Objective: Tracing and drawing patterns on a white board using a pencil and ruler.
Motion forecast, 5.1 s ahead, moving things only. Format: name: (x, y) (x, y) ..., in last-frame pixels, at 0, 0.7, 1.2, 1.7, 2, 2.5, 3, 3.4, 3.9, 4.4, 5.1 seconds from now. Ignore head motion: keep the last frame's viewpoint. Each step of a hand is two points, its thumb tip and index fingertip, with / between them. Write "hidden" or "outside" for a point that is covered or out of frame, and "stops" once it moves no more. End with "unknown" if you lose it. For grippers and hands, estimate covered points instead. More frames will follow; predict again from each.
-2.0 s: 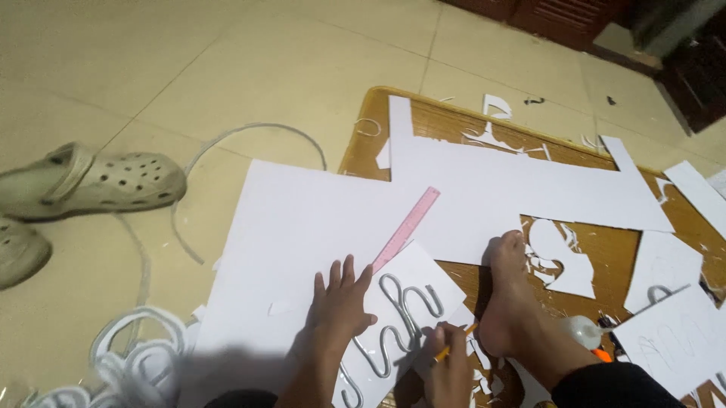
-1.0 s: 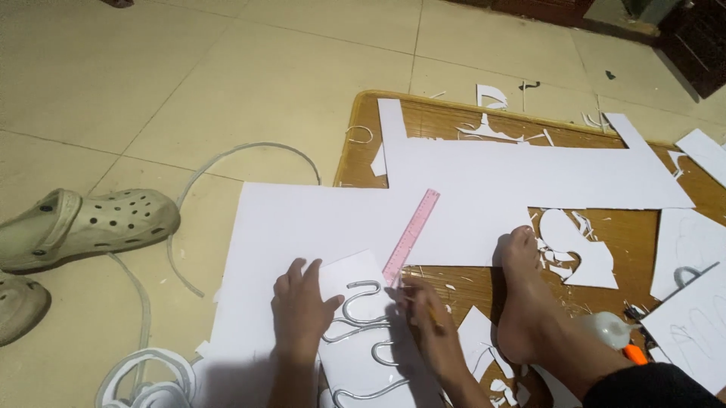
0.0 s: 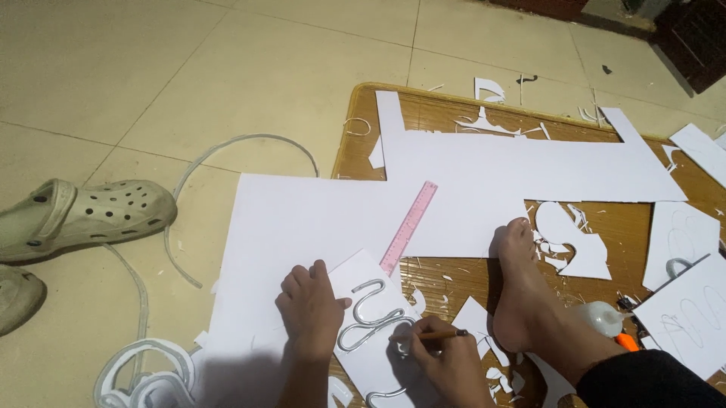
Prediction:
yellow pencil: (434, 335) (432, 337) (432, 337) (432, 336) (434, 336) (442, 347) (447, 342) (446, 337) (448, 343) (452, 337) (455, 362)
right hand: (407, 339)/(409, 344) (407, 345)/(407, 345) (406, 347)/(406, 347) (406, 350)/(405, 350) (412, 342)/(413, 339) (415, 346)/(421, 345) (427, 344)/(428, 341) (426, 342)/(425, 339) (426, 343)/(427, 342) (433, 339)/(431, 336) (440, 353)/(431, 342)

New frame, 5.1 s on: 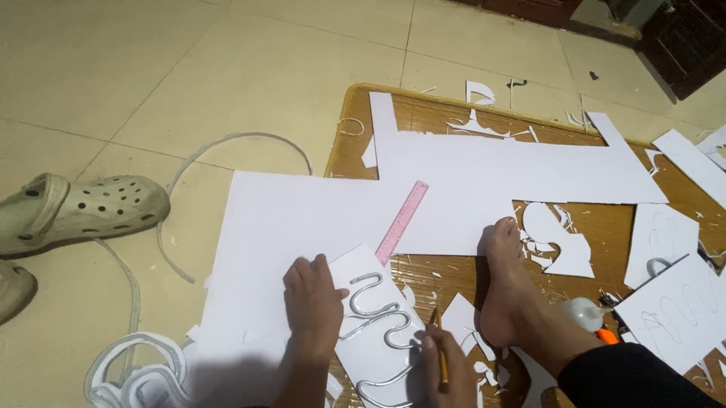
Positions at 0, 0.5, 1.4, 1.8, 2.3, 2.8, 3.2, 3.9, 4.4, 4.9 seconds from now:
yellow pencil: (441, 354) (423, 378) (413, 381) (441, 368) (438, 356) (436, 345) (437, 341) (429, 321) (426, 316) (450, 347)
small white board with silver lettering: (381, 338) (379, 348) (368, 334) (367, 334) (367, 333) (368, 334) (367, 333) (367, 334) (368, 338) (368, 356)
left hand: (342, 289)/(322, 269) (371, 273)/(358, 253) (381, 286)/(365, 263) (377, 314)/(370, 267) (375, 313)/(371, 266) (371, 313)/(367, 269) (368, 311)/(367, 268) (364, 312)/(366, 266) (361, 309)/(367, 268) (364, 312)/(397, 291)
right hand: (426, 344)/(418, 335) (486, 284)/(485, 259) (483, 301)/(504, 225) (493, 292)/(486, 252) (484, 287)/(481, 254) (477, 281)/(477, 256) (476, 279)/(476, 259) (472, 271)/(471, 261) (470, 267)/(468, 264) (434, 345)/(434, 341)

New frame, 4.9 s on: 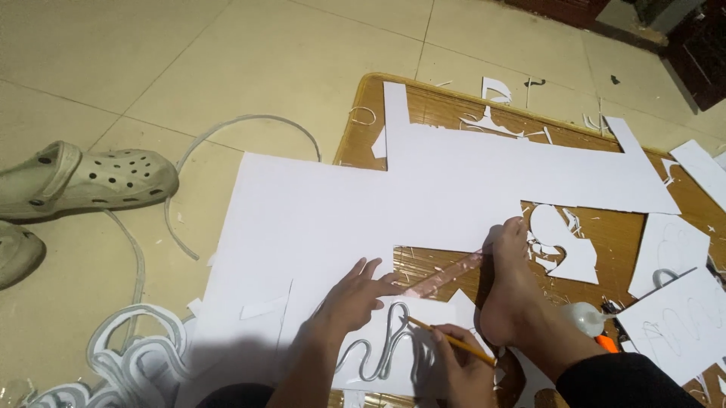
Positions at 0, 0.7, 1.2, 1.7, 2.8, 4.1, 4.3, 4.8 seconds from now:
yellow pencil: (451, 341) (419, 360) (419, 340) (420, 335) (426, 325) (425, 319) (431, 320) (449, 336)
small white board with silver lettering: (369, 345) (356, 336) stops
left hand: (368, 301)/(402, 283) (373, 310)/(364, 251) (374, 309)/(364, 252) (375, 309)/(364, 252) (371, 306)/(363, 251) (368, 301)/(363, 251) (370, 301)/(363, 250) (360, 282)/(354, 268)
right hand: (435, 338)/(436, 335) (399, 362)/(399, 358) (397, 344)/(397, 339) (399, 343)/(397, 337) (402, 329)/(405, 325) (403, 320)/(406, 318) (415, 318)/(417, 309) (435, 333)/(437, 326)

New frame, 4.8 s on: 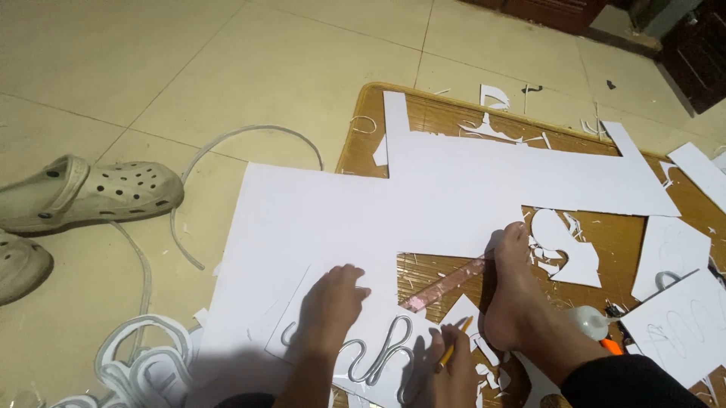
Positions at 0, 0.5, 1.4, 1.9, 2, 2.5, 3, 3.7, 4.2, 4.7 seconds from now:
yellow pencil: (454, 345) (431, 338) (474, 323) (461, 263) (453, 261) (423, 283) (417, 283) (417, 293) (414, 291) (414, 286)
small white board with silver lettering: (357, 345) (349, 354) (369, 355) (369, 327) (370, 327) (368, 339) stops
left hand: (363, 290)/(358, 276) (350, 280)/(340, 270) (316, 280)/(331, 274) (290, 292)/(303, 290) (304, 285)/(300, 293) (347, 290)/(333, 270) (358, 300)/(346, 259) stops
right hand: (439, 342)/(442, 334) (422, 324)/(424, 316) (452, 321)/(460, 315) (443, 263)/(440, 251) (442, 257)/(430, 254) (410, 290)/(407, 286) (400, 293)/(398, 290) (396, 299)/(397, 296) (397, 302)/(394, 298) (398, 296)/(396, 291)

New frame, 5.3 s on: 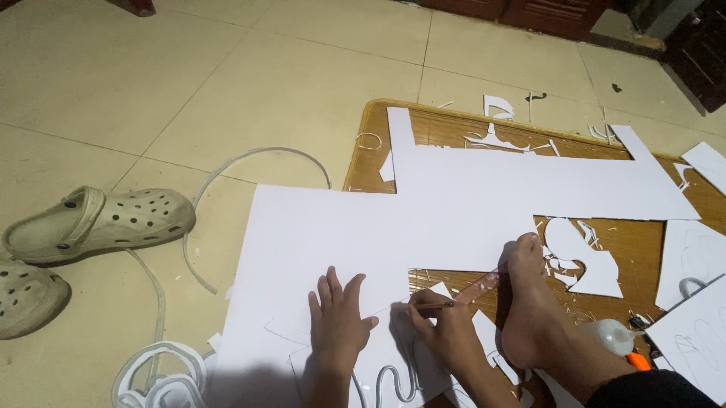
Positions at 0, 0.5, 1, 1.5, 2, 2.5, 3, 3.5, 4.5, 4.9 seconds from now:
yellow pencil: (429, 306) (431, 312) (431, 317) (432, 324) (467, 338) (474, 283) (429, 286) (434, 342) (424, 338) (432, 343)
small white board with silver lettering: (386, 363) (385, 361) (386, 361) (385, 362) (384, 362) (397, 350) (423, 362) stops
left hand: (372, 319)/(356, 277) (370, 318)/(355, 275) (371, 319)/(355, 276) (369, 319)/(355, 278) (371, 317)/(365, 310) (366, 308)/(364, 317) (366, 318)/(362, 279) stops
right hand: (412, 317)/(411, 308) (413, 317)/(413, 309) (413, 320)/(415, 315) (413, 321)/(414, 318) (444, 334)/(450, 332) (447, 302)/(457, 282) (408, 312)/(411, 287) (407, 343)/(409, 338) (399, 341)/(401, 335) (406, 342)/(409, 336)

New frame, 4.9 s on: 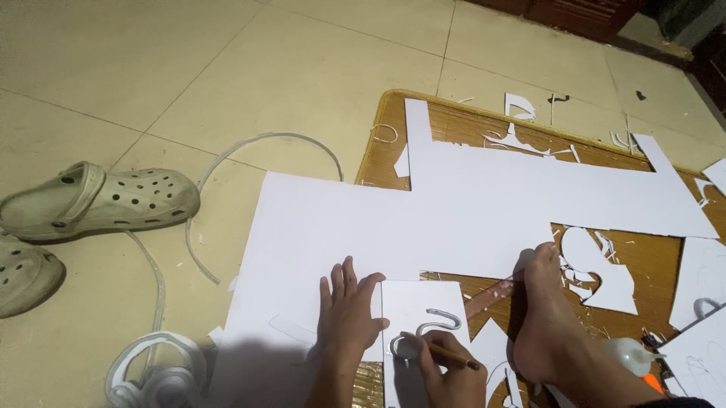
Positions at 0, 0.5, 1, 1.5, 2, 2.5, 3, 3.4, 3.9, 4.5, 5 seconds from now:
yellow pencil: (446, 354) (452, 354) (449, 364) (463, 365) (457, 360) (458, 362) (459, 352) (462, 351) (463, 345) (465, 340) (459, 346)
right hand: (419, 351)/(422, 344) (429, 350)/(430, 351) (426, 356)/(428, 353) (436, 359)/(441, 354) (430, 356)/(430, 353) (430, 357)/(434, 355) (435, 348)/(435, 345) (435, 347)/(437, 346) (439, 342)/(443, 337) (442, 337)/(450, 341) (433, 343)/(436, 341)

